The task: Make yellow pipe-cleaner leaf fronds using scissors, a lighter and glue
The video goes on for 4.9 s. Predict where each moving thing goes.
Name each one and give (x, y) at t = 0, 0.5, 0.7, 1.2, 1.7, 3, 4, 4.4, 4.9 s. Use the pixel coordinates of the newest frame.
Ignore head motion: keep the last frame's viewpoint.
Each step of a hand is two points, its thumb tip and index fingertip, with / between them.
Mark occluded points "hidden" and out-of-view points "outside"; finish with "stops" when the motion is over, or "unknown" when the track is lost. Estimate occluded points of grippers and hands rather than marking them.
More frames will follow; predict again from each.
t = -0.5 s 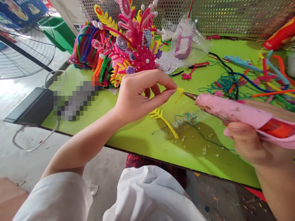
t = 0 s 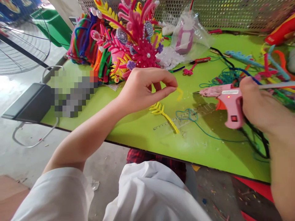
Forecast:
pink hot glue gun: (228, 100) (223, 98) stops
short bent yellow pipe-cleaner piece: (180, 93) (163, 109) (164, 112) (164, 112) hidden hidden hidden hidden hidden
yellow pipe-cleaner leaf frond: (164, 114) (164, 114) (160, 109) (159, 106) (158, 105) (160, 109) (167, 99) (167, 102) (166, 103)
left hand: (174, 88)/(175, 89) (157, 111)/(156, 113) (157, 113)/(157, 115) (157, 113)/(157, 118) (156, 113)/(155, 119) (158, 108)/(159, 110) (167, 93)/(163, 92) (176, 114)/(172, 104) (178, 110)/(173, 108)
right hand: (241, 86)/(221, 99) (183, 122)/(189, 117) (169, 122)/(173, 117) (173, 119)/(168, 114) (172, 122)/(167, 113) (171, 120)/(168, 118) (182, 103)/(180, 105) (183, 103)/(181, 106) (180, 105)/(179, 109)

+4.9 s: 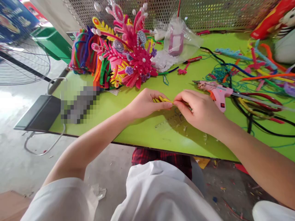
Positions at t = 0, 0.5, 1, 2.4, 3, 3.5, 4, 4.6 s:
yellow pipe-cleaner leaf frond: (164, 101) (166, 110) (163, 122) (167, 90) (170, 89) (169, 90) (167, 90) (162, 91)
left hand: (176, 107)/(172, 106) (172, 104)/(169, 105) (169, 119)/(172, 110) (178, 100)/(173, 101) (172, 94)/(168, 97) (167, 91)/(162, 95) (172, 98)/(167, 98) (163, 96)/(161, 96)
right hand: (178, 102)/(177, 106) (174, 105)/(175, 106) (171, 115)/(174, 118) (175, 97)/(177, 100) (176, 97)/(185, 101) (173, 98)/(181, 103) (171, 99)/(179, 104) (224, 72)/(217, 78)

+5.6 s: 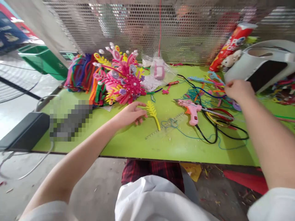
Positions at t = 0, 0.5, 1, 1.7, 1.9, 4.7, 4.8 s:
bundle of long multicolored pipe cleaners: (97, 92) (78, 82) (44, 64) (195, 91) (195, 95) hidden hidden
right hand: (225, 89)/(226, 89) (218, 95)/(221, 93) (190, 105)/(190, 102) (170, 113)/(179, 99) (176, 111)/(186, 102) unknown

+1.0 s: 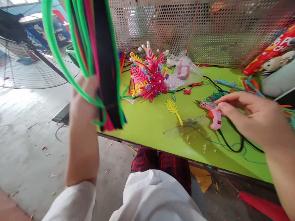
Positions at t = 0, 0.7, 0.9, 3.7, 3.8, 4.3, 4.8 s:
bundle of long multicolored pipe cleaners: (94, 58) (224, 93) (223, 97) hidden hidden hidden (255, 117)
left hand: (105, 79)/(111, 88) (112, 105)/(107, 96) (109, 105)/(100, 94) (105, 105)/(102, 99) (105, 105)/(102, 99) (103, 110)/(100, 101) (179, 133)/(190, 117)
right hand: (216, 106)/(216, 104) (193, 112)/(205, 99) (199, 111)/(211, 103) unknown

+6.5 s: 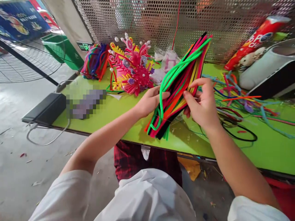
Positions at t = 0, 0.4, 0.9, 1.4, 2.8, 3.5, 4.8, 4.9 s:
bundle of long multicolored pipe cleaners: (177, 86) (181, 80) (184, 78) (76, 31) (110, 85) stops
long yellow pipe cleaner: (188, 88) (192, 85) (191, 89) (258, 126) (139, 115) (130, 116) (154, 105) (154, 105)
clear plastic ruler: (171, 120) (171, 120) (171, 120) (171, 120) (165, 126) hidden (175, 111) (174, 111)
left hand: (174, 93)/(175, 91) (171, 89)/(174, 84) (182, 97)/(175, 87) (88, 53)/(73, 41) (165, 99)/(165, 105) (162, 95)/(162, 96) (165, 106)/(165, 109) (165, 106)/(165, 109)
right hand: (184, 93)/(191, 89) (187, 94)/(191, 90) (186, 94)/(189, 99) outside/(290, 110) (166, 127)/(165, 123) unknown

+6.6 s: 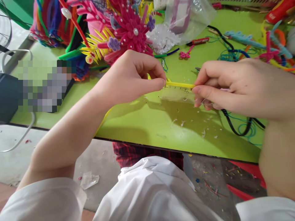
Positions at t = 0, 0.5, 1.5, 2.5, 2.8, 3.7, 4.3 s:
long yellow pipe cleaner: (167, 84) (165, 80) (131, 68) (152, 45) (150, 39) (140, 62) (148, 61)
clear plastic ruler: (184, 95) (183, 92) (168, 110) stops
scissors with red and yellow handles: (269, 98) (269, 98) (269, 98) outside hidden (153, 76) (168, 86)
left hand: (165, 83)/(163, 86) (160, 76)/(161, 79) (149, 51)/(149, 52) (151, 50)/(150, 53) (149, 45)/(146, 50) (151, 57)/(149, 60) (152, 59)/(153, 67)
right hand: (194, 92)/(198, 93) (195, 91)/(196, 89) outside/(294, 58) outside outside (146, 83)/(168, 97) (149, 85)/(171, 103)

